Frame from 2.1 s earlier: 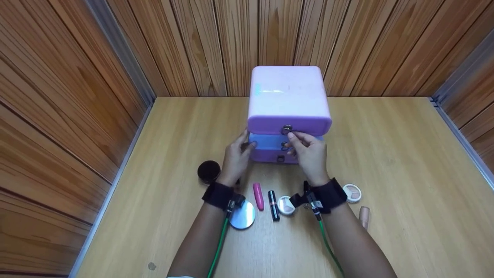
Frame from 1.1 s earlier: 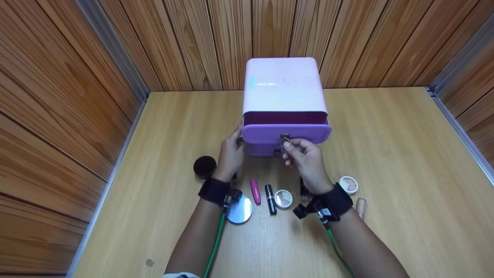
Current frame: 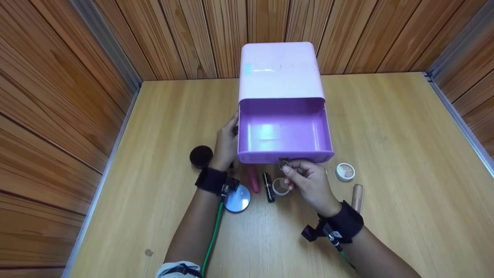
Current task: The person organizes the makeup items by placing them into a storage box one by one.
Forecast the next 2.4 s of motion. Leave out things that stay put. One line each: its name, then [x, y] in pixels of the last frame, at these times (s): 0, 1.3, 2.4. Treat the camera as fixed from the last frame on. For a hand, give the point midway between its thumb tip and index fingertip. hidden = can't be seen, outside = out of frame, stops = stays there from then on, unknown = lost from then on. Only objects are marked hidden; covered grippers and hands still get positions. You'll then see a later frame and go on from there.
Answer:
right hand: [287, 170] [378, 173] [363, 198]

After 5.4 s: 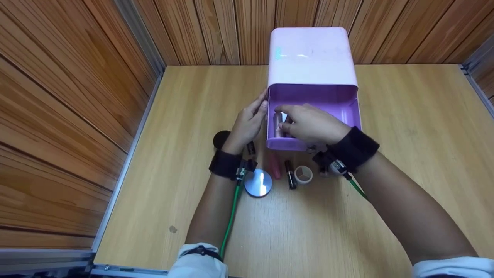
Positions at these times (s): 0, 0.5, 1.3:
right hand: [280, 118] [306, 113] [339, 170]

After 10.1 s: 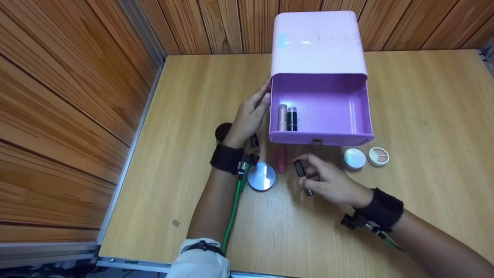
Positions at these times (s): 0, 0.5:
slim black lipstick with band: [303, 178] [317, 160]
right hand: [300, 173] [318, 153]

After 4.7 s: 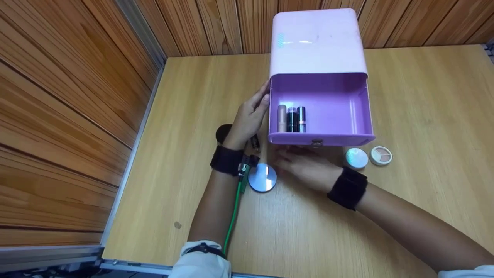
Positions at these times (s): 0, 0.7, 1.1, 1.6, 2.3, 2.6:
pink lip balm tube: [281, 159] [287, 165] [290, 177] [299, 162] [315, 107] [316, 115]
right hand: [284, 166] [293, 175] [295, 177] [299, 165] [320, 99] [317, 105]

